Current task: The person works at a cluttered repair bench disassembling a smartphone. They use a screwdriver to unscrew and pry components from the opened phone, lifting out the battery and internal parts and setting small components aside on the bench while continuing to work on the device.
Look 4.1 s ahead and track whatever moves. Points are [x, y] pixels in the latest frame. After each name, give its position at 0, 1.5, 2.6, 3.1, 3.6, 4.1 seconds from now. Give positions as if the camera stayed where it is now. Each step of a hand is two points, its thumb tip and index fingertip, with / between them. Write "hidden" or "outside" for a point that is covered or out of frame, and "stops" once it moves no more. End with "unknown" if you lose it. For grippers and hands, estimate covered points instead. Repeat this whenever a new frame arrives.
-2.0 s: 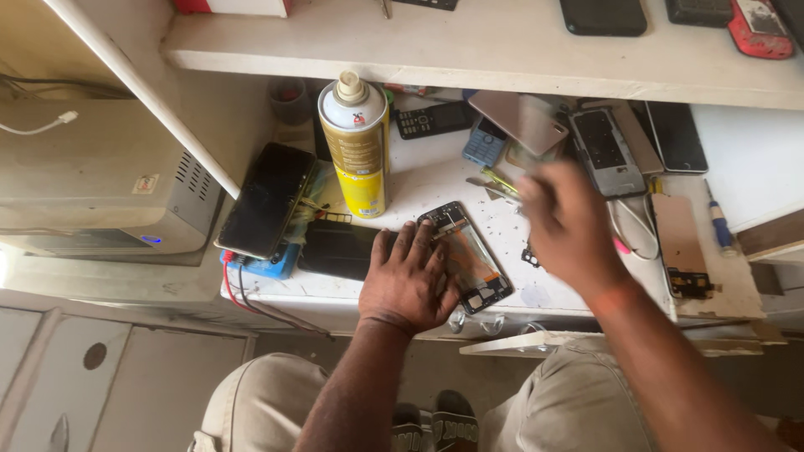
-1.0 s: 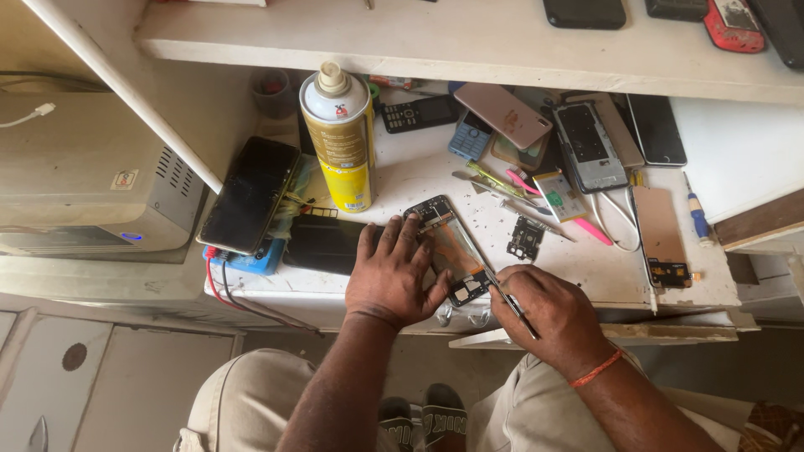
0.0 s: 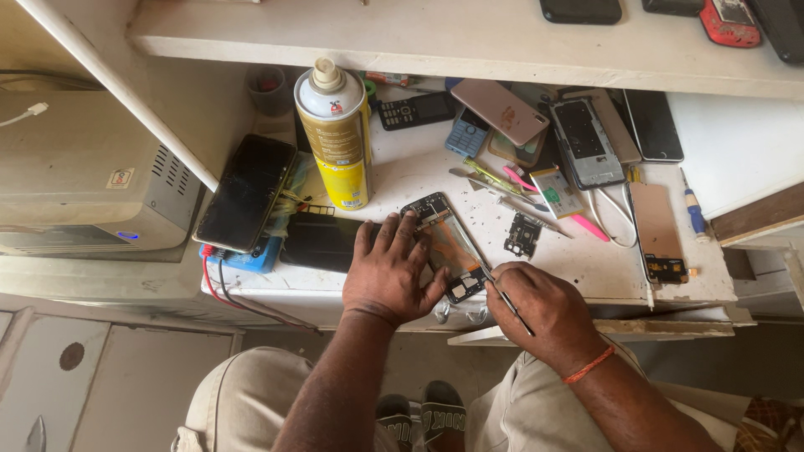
metal tweezers: [507, 301] [501, 300] [498, 300] [491, 295] [507, 290] [493, 287]
right hand: [489, 290]/[499, 285] [484, 286]/[494, 283] [481, 287]/[492, 285] [476, 282]/[482, 279] [488, 274]/[499, 274] [479, 277]/[486, 273]

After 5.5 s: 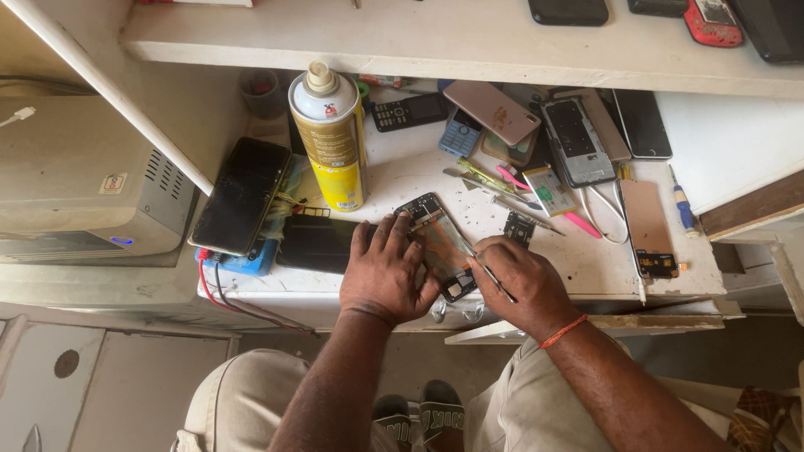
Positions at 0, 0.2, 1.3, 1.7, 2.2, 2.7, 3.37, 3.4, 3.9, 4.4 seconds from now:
metal tweezers: [491, 275] [494, 276] [490, 246] [478, 274] [484, 268] [483, 277] [498, 262] [499, 262] [501, 268] [488, 247]
right hand: [474, 267]/[483, 260] [476, 266]/[485, 260] [476, 243]/[482, 236] [460, 264]/[469, 259] [469, 256]/[475, 249] [465, 263]/[476, 260] [476, 251]/[482, 245] [476, 251]/[481, 243] [483, 264]/[465, 246] [466, 251]/[475, 233]

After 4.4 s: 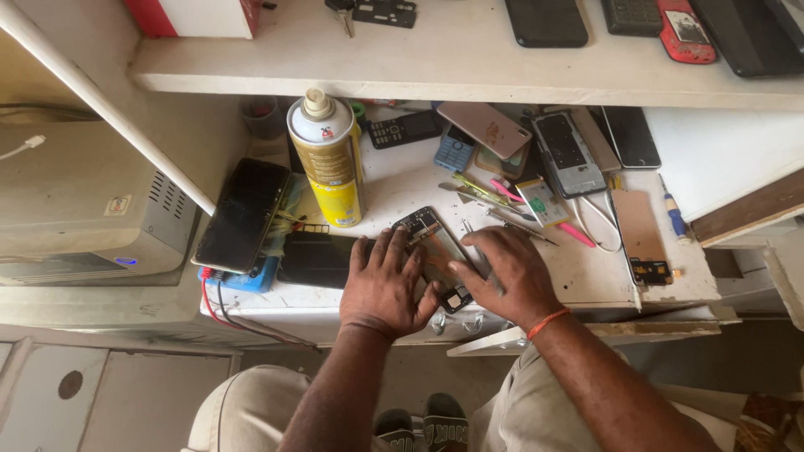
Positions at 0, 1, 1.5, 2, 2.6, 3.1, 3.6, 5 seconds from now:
metal tweezers: [482, 259] [518, 250] [567, 230] [564, 233] [537, 294] [466, 321] [464, 314] [482, 289]
phone battery with yellow edges: [541, 202] [541, 202] [540, 196] [545, 199] [482, 241] [434, 264] [435, 262] [441, 255]
left hand: [434, 285]/[416, 244] [433, 285]/[421, 266] [436, 288]/[420, 262] [436, 289]/[420, 263] [437, 291]/[422, 263] [432, 286]/[418, 261] [431, 280]/[412, 255] [427, 291]/[422, 244]
right hand: [461, 262]/[469, 245] [511, 239]/[508, 219] [550, 215]/[557, 204] [551, 219]/[558, 205] [509, 256]/[510, 244] [449, 300]/[440, 288] [438, 296]/[437, 284] [458, 277]/[460, 259]

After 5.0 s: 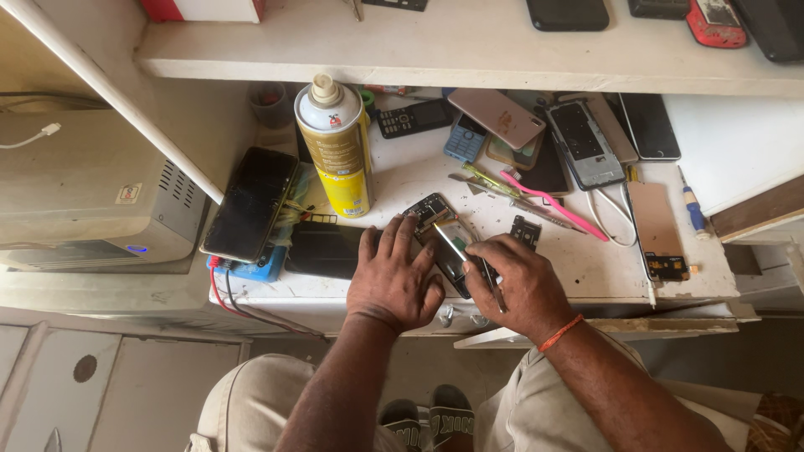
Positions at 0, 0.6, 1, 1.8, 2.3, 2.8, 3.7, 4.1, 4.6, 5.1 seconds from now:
metal tweezers: [492, 281] [479, 294] [478, 297] [486, 284] [475, 290] [477, 280] [465, 273] [469, 278] [503, 267] [512, 250]
left hand: [436, 282]/[431, 234] [434, 281]/[427, 237] [432, 280]/[425, 245] [433, 284]/[441, 251] [435, 286]/[441, 250] [434, 282]/[442, 245] [429, 276]/[423, 238] [431, 277]/[430, 233] [433, 278]/[432, 229] [433, 277]/[439, 239]
right hand: [468, 268]/[470, 250] [458, 279]/[458, 262] [457, 279]/[455, 266] [477, 275]/[465, 256] [470, 280]/[460, 260] [469, 272]/[460, 251] [459, 268]/[447, 247] [464, 272]/[448, 251] [497, 258]/[480, 233] [505, 247]/[493, 230]

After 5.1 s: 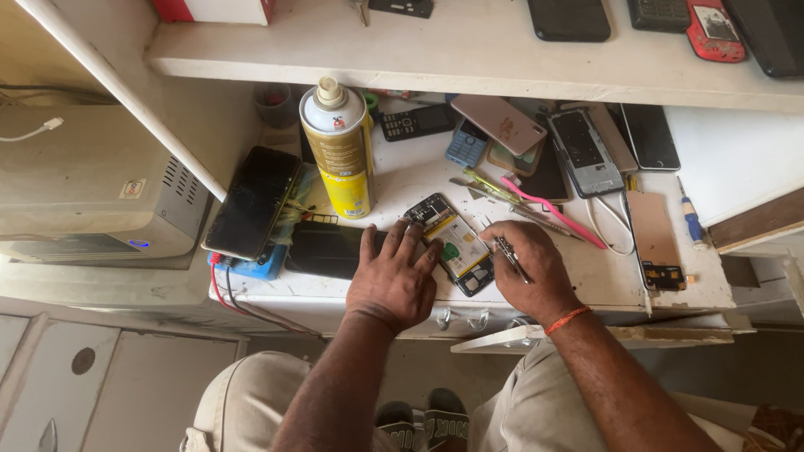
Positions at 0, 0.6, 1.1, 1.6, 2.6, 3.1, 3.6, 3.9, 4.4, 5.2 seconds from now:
metal tweezers: [507, 254] [517, 254] [497, 256] [507, 254] [487, 260] [477, 277] [467, 289] [478, 281] [463, 285] [462, 282]
right hand: [501, 251]/[489, 233] [495, 246]/[496, 237] [475, 250]/[486, 235] [481, 245]/[494, 236] [466, 254]/[474, 237] [464, 261]/[464, 251] [470, 277]/[463, 265] [468, 264]/[466, 256] [466, 270]/[466, 262] [470, 273]/[455, 253]

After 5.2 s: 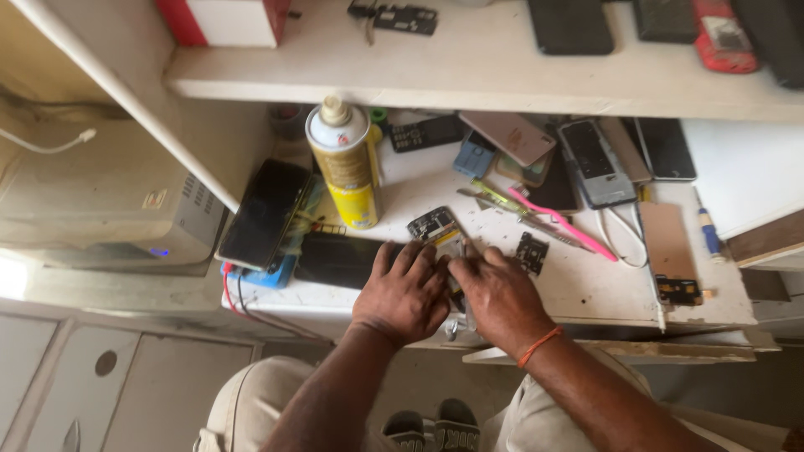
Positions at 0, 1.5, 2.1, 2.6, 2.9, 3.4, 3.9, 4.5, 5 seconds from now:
metal tweezers: [465, 295] [470, 241] [469, 244] [478, 249] [479, 244] [468, 256] [473, 250] [478, 243] [475, 240]
right hand: [473, 286]/[457, 266] [456, 229]/[457, 222] [456, 235]/[452, 224] [465, 236]/[460, 228] [458, 232]/[461, 225] [455, 240]/[454, 234] [452, 248]/[444, 239] [457, 231]/[462, 223] [451, 227]/[458, 220]

